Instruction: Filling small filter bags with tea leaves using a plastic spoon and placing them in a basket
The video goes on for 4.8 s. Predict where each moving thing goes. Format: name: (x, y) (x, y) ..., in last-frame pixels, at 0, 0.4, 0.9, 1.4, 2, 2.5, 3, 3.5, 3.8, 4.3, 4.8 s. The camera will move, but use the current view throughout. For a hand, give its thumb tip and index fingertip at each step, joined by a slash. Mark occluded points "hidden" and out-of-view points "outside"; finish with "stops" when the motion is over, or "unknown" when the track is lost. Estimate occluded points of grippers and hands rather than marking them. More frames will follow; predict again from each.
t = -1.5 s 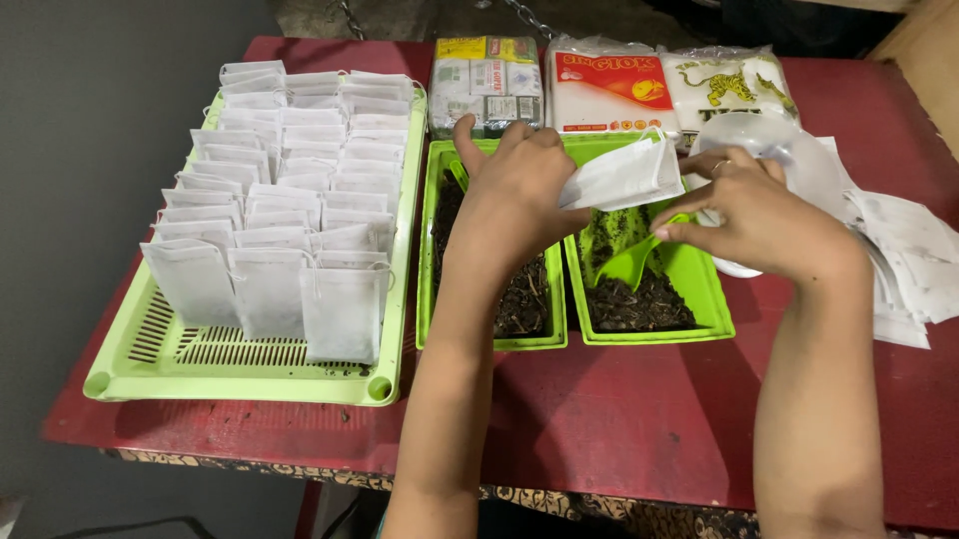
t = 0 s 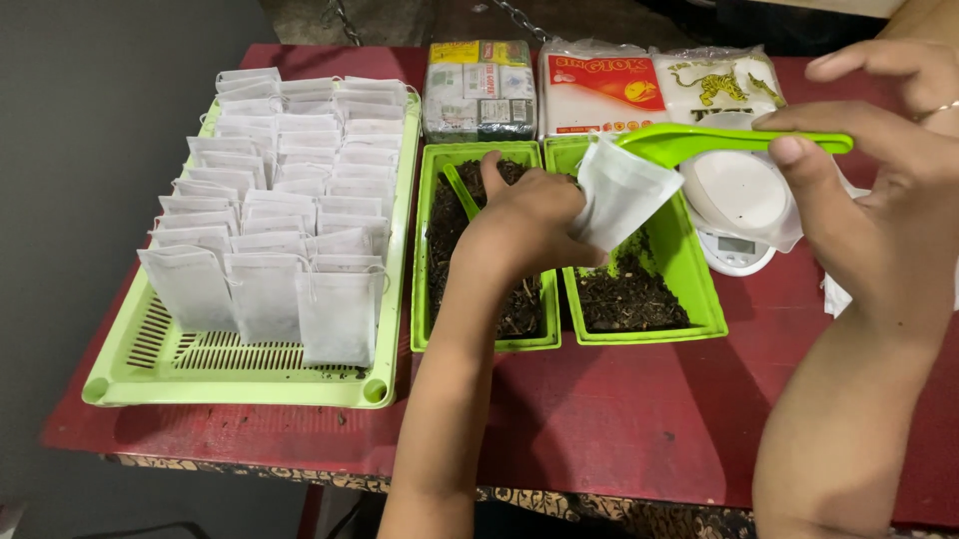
white drawstring filter bag: (622, 195) (620, 156) (612, 148) (637, 140) (687, 138) (662, 126) (690, 123) (654, 136) (636, 125) (670, 144) (667, 151)
green plastic spoon: (712, 141) (779, 77) (644, 250) (633, 274) stops
left hand: (605, 263)/(552, 248) (603, 227)/(564, 197) (594, 216)/(551, 192) (627, 211)/(576, 193) (641, 217)/(608, 211) (647, 205)/(609, 186) (641, 199)/(604, 207) (654, 215)/(634, 143) (650, 201)/(632, 143) (653, 167)/(653, 171) (656, 165)/(660, 183)
right hand: (780, 121)/(770, 115) (940, 73)/(882, 77) (668, 228)/(681, 220) (666, 205)/(657, 165) (677, 179)/(696, 137) (686, 169)/(684, 154) (671, 172)/(665, 151) (656, 178)/(656, 170) (670, 168)/(663, 147) (679, 167)/(675, 132) (665, 170)/(662, 148)

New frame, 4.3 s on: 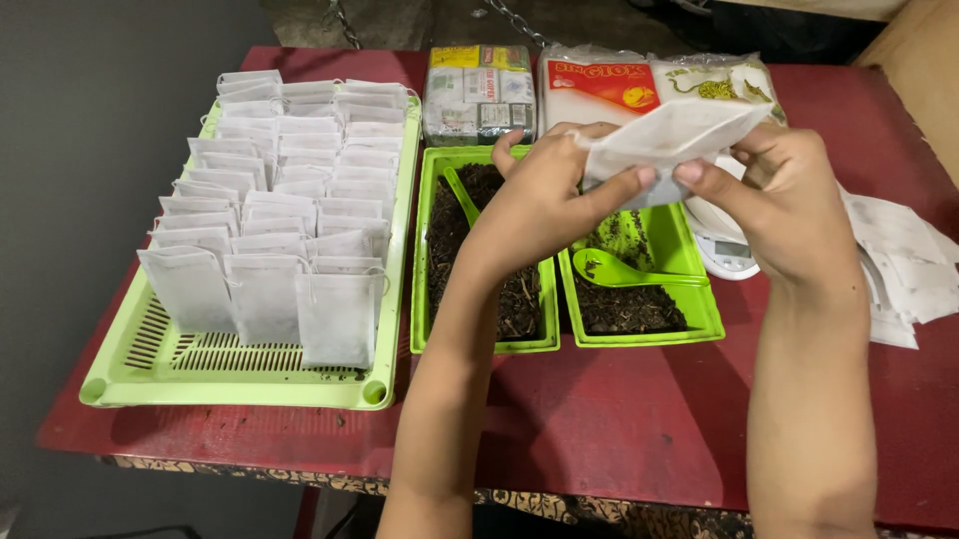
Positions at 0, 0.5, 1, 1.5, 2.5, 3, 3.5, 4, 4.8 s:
white drawstring filter bag: (668, 147) (665, 154) (663, 142) (630, 140) (741, 110) (795, 142) (764, 146) stops
left hand: (652, 169)/(652, 174) (655, 168)/(659, 185) (637, 171)/(614, 181) (592, 153)/(579, 153) (706, 110)/(701, 121) (764, 129)/(766, 130) (733, 125)/(720, 106) (727, 111)/(713, 108) (761, 95)/(730, 104)
right hand: (677, 169)/(673, 135) (663, 172)/(660, 151) (662, 164)/(660, 154) (652, 153)/(657, 153) (774, 122)/(784, 115) (826, 151)/(831, 144) (840, 165)/(846, 149) (843, 160)/(849, 145) (828, 123)/(818, 137)

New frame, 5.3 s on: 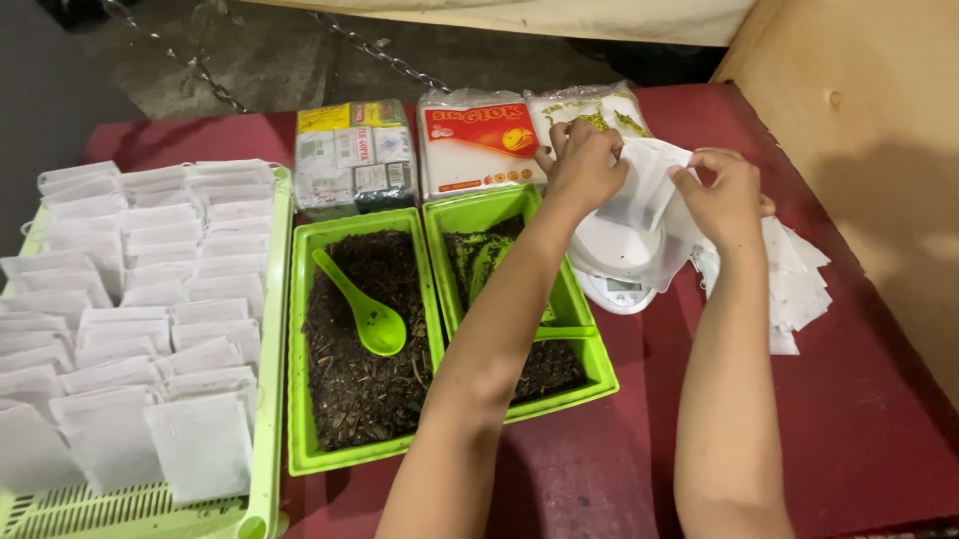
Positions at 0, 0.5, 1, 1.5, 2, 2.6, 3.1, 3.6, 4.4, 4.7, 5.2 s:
white drawstring filter bag: (644, 183) (622, 165) (410, 126) (200, 177) (223, 184) stops
white drawstring filter bag: hidden hidden hidden hidden hidden hidden hidden hidden (749, 260) (743, 263) (675, 176)
left hand: (625, 164)/(619, 160) (586, 145)/(584, 134) (361, 108)/(359, 102) (140, 168)/(145, 170) (166, 174)/(173, 170) (243, 165)/(236, 152) (409, 168)/(418, 176) (624, 175)/(624, 179) (715, 249)/(718, 237) (714, 252)/(722, 239) (655, 131)/(665, 151)
right hand: (673, 175)/(680, 169) (658, 155)/(666, 154) (444, 105)/(459, 105) (232, 156)/(235, 146) (250, 159)/(257, 155) (304, 165)/(293, 152) (447, 179)/(434, 175) (659, 173)/(650, 165) (746, 250)/(740, 242) (756, 237)/(754, 229) (698, 157)/(700, 145)

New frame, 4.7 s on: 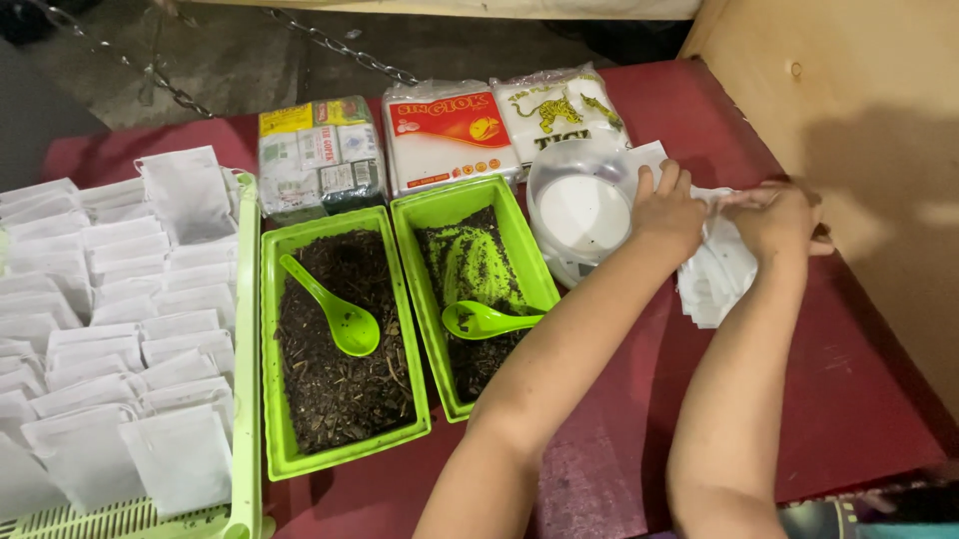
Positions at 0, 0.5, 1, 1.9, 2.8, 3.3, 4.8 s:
white drawstring filter bag: (716, 237) (639, 155) (393, 231) (377, 279) (381, 285) (378, 276) (359, 274)
left hand: (687, 228)/(694, 214) (616, 112)/(630, 131) (352, 181)/(375, 176) (325, 276)/(314, 278) (357, 289)/(313, 280) (367, 280)/(333, 247) (334, 266)/(321, 274)
right hand: (728, 210)/(726, 203) (658, 135)/(658, 124) (403, 230)/(393, 223) (403, 243)/(406, 230) (374, 256)/(383, 245) (366, 263)/(369, 253) (383, 243)/(377, 232)

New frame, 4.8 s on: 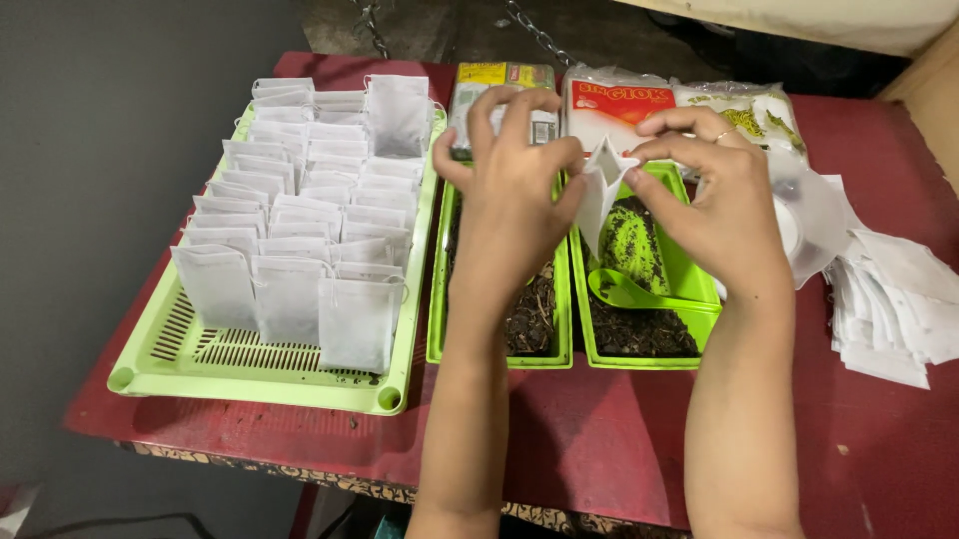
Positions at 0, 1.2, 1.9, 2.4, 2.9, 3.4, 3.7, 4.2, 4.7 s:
green plastic spoon: (637, 295) (637, 295) (637, 295) (637, 295) (637, 295) (638, 296) (638, 276) (617, 265) (652, 180)
white drawstring filter bag: (602, 192) (621, 187) (606, 203) (617, 184) (590, 178) (578, 177) (582, 177) (587, 181) (590, 185)
left hand: (587, 178)/(577, 181) (627, 220)/(593, 143) (614, 203)/(614, 188) (596, 253)/(573, 174) (562, 210)/(565, 190) (546, 206)/(540, 189) (548, 209)/(545, 185) (549, 211)/(552, 189) (553, 213)/(555, 197)
right hand: (631, 171)/(630, 159) (653, 167)/(657, 156) (635, 185)/(634, 158) (662, 147)/(669, 124) (661, 198)/(655, 147) (667, 319)/(682, 317) (663, 286)/(675, 277) (628, 246)/(632, 245) (675, 202)/(672, 187)

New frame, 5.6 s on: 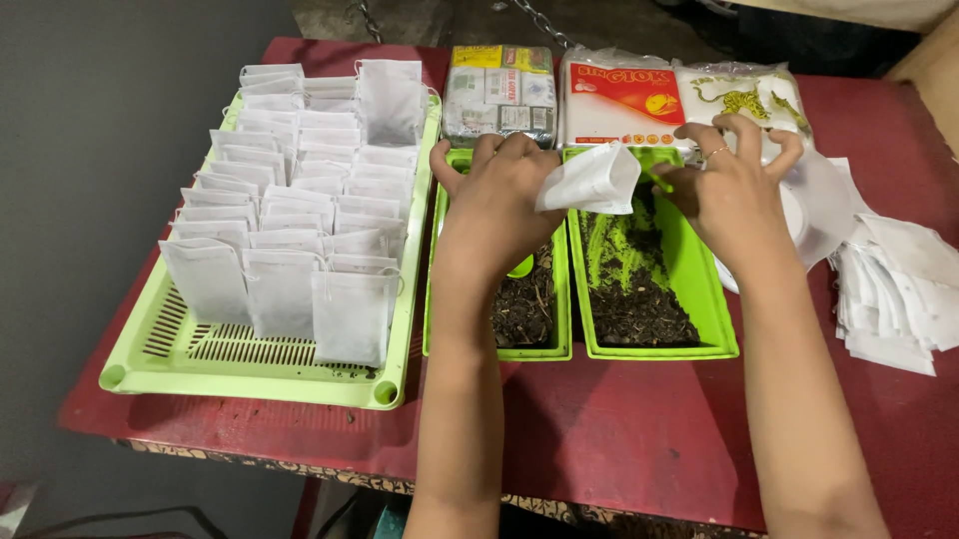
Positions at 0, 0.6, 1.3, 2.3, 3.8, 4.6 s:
green plastic spoon: (653, 178) (648, 195) (648, 199) (650, 195) (648, 242) (648, 182)
white drawstring filter bag: (590, 180) (592, 185) (594, 189) (596, 193) (598, 201) (597, 201)
left hand: (553, 201)/(548, 198) (555, 206)/(551, 199) (559, 204)/(555, 202) (559, 211)/(557, 207) (560, 224)/(555, 225) (566, 225)/(556, 223)
right hand: (650, 190)/(653, 184) (670, 211)/(649, 199) (654, 213)/(640, 200) (666, 192)/(651, 185) (665, 225)/(675, 230) (656, 174)/(661, 182)

